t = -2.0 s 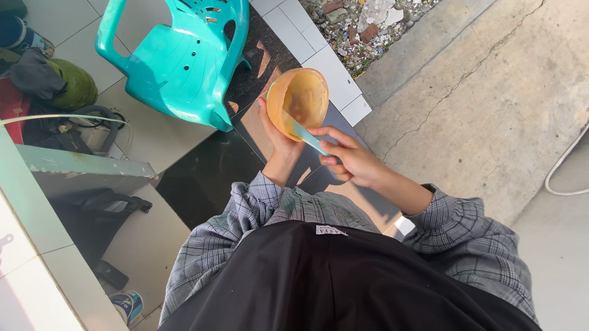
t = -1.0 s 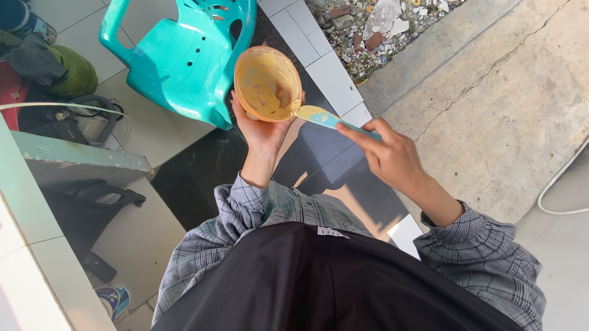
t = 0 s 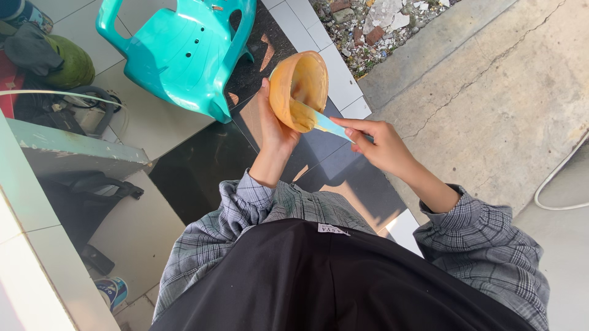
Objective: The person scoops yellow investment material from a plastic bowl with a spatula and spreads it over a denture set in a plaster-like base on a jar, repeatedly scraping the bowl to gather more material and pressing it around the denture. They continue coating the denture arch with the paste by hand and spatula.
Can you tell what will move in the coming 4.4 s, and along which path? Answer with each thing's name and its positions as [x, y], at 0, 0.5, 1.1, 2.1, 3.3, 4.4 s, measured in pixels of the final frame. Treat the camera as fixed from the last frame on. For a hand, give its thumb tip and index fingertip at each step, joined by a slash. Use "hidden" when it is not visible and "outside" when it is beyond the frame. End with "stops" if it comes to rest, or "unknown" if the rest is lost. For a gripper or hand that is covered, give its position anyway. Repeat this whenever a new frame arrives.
orange plastic mixing bowl: [298, 91] [299, 95] [296, 92] [307, 110] [300, 140] [274, 137]
light blue spatula: [326, 124] [313, 106] [303, 102] [319, 101] [308, 134] [285, 152]
left hand: [261, 84]/[288, 73] [258, 95]/[290, 81] [254, 91]/[292, 76] [267, 87]/[306, 86] [260, 133]/[296, 125] [233, 130]/[269, 116]
right hand: [346, 134]/[330, 120] [337, 122]/[320, 102] [339, 124]/[317, 103] [360, 115]/[332, 104] [338, 155]/[317, 141] [328, 147]/[295, 145]

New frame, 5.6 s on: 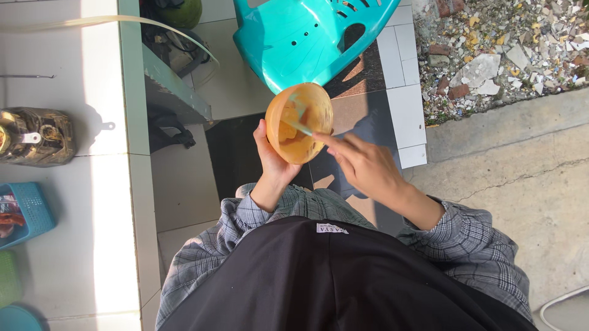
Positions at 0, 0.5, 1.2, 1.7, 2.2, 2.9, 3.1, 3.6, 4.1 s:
orange plastic mixing bowl: [299, 122] [260, 104] [140, 109] [100, 86] [37, 65] [4, 88] [0, 112] outside outside
light blue spatula: [307, 131] [270, 110] [168, 128] [67, 68] [25, 41] outside outside outside outside
left hand: [256, 120]/[288, 104] [215, 103]/[253, 84] [100, 129]/[116, 98] [56, 119]/[73, 79] [18, 104]/[20, 63] outside outside outside outside
right hand: [335, 155]/[317, 135] [303, 125]/[278, 109] [177, 117]/[165, 115] [106, 61]/[71, 64] [46, 9]/[13, 23] outside outside outside outside

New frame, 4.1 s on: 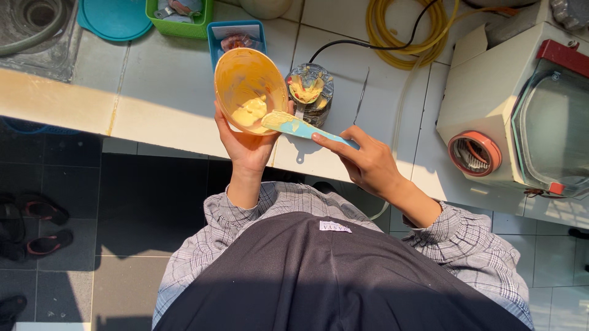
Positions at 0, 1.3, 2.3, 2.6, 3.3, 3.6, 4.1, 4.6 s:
orange plastic mixing bowl: [251, 92] [204, 94] [222, 100] [221, 98] [241, 109] [238, 110] [249, 114] [249, 116]
light blue spatula: [308, 131] [282, 117] [239, 111] [230, 108] [252, 86] [256, 85] [260, 112] [263, 126]
left hand: [215, 104]/[248, 81] [166, 119]/[194, 86] [183, 121]/[210, 91] [178, 117]/[211, 86] [191, 112]/[232, 91] [186, 112]/[229, 89] [205, 112]/[236, 92] [203, 113]/[240, 93]
right hand: [337, 152]/[315, 136] [311, 129]/[290, 118] [271, 125]/[249, 113] [272, 125]/[243, 106] [298, 100]/[261, 88] [301, 102]/[268, 89] [293, 123]/[268, 109] [303, 125]/[272, 112]

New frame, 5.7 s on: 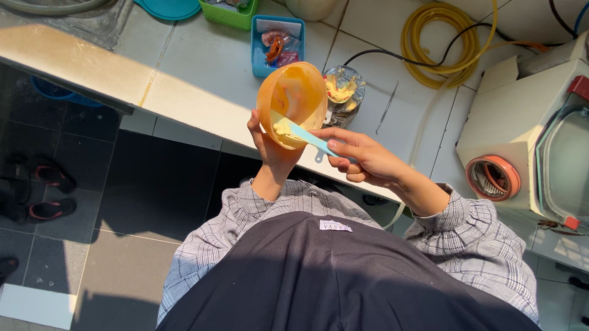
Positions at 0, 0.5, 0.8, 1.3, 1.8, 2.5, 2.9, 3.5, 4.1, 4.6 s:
orange plastic mixing bowl: [292, 105] [292, 108] [286, 109] [287, 106] [292, 104] [305, 115] [342, 124] [366, 137] [345, 116] [349, 112]
light blue spatula: [310, 138] [310, 113] [301, 114] [310, 122] [299, 120] [325, 120] [359, 133] [409, 129] [374, 113] [374, 122]
left hand: [252, 111]/[282, 90] [249, 112]/[285, 86] [243, 117]/[276, 93] [243, 114]/[279, 90] [250, 110]/[283, 87] [257, 106]/[302, 94] [301, 97]/[348, 106] [335, 102]/[372, 117] [305, 93]/[348, 100] [313, 86]/[359, 94]
right hand: [333, 137]/[316, 125] [349, 129]/[325, 111] [344, 139]/[315, 117] [346, 140]/[318, 122] [337, 146]/[314, 120] [356, 154]/[337, 128] [393, 162]/[372, 138] [429, 151]/[406, 125] [388, 148]/[383, 121] [399, 154]/[389, 127]

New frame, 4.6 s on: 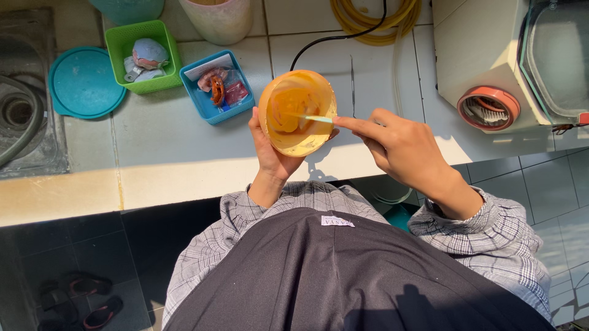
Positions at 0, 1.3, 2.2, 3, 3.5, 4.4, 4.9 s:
orange plastic mixing bowl: [297, 113] [292, 119] [290, 113] [287, 111] [269, 110] [266, 96] [234, 91]
light blue spatula: [320, 119] [325, 130] [310, 133] [316, 90] [295, 109] [321, 104] [370, 87]
left hand: [251, 109]/[299, 91] [245, 119]/[284, 99] [243, 116]/[279, 92] [242, 110]/[274, 92] [225, 111]/[258, 88] [223, 108]/[252, 82] [193, 112]/[219, 79]
right hand: [358, 136]/[334, 118] [354, 143]/[335, 123] [350, 140]/[329, 121] [351, 115]/[324, 99] [332, 121]/[307, 107] [346, 101]/[344, 102] [399, 69]/[395, 80]

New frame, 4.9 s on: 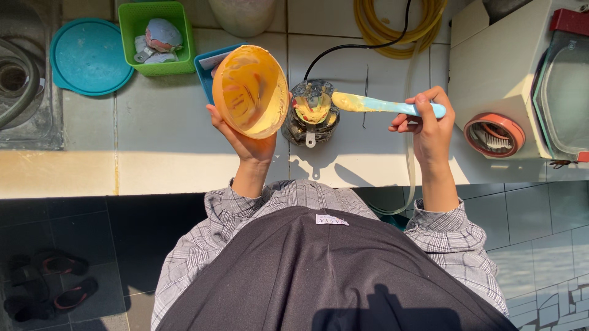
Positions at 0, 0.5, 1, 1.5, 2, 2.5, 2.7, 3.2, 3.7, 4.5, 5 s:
orange plastic mixing bowl: [250, 92] [252, 95] [252, 95] [252, 95] [252, 94] [252, 96] [250, 96] [251, 96] [252, 96] [253, 97] [265, 98]
light blue spatula: [387, 107] [373, 108] [370, 109] [369, 107] [367, 107] [365, 107] [367, 105] [369, 107] [352, 128] [367, 127] [385, 117]
left hand: [207, 108]/[236, 77] [209, 112]/[236, 81] [209, 112]/[237, 82] [209, 111]/[236, 82] [209, 111]/[236, 80] [207, 111]/[235, 82] [206, 112]/[234, 82] [207, 112]/[235, 83] [209, 113]/[236, 85] [210, 113]/[238, 85] [222, 105]/[255, 83]
right hand: [420, 94]/[413, 103] [395, 92]/[394, 105] [389, 95]/[389, 107] [385, 94]/[385, 107] [379, 97]/[380, 111] [384, 95]/[383, 109] [385, 92]/[384, 107] [385, 95]/[384, 108] [363, 127]/[363, 135] [382, 123]/[382, 132] [425, 118]/[414, 123]

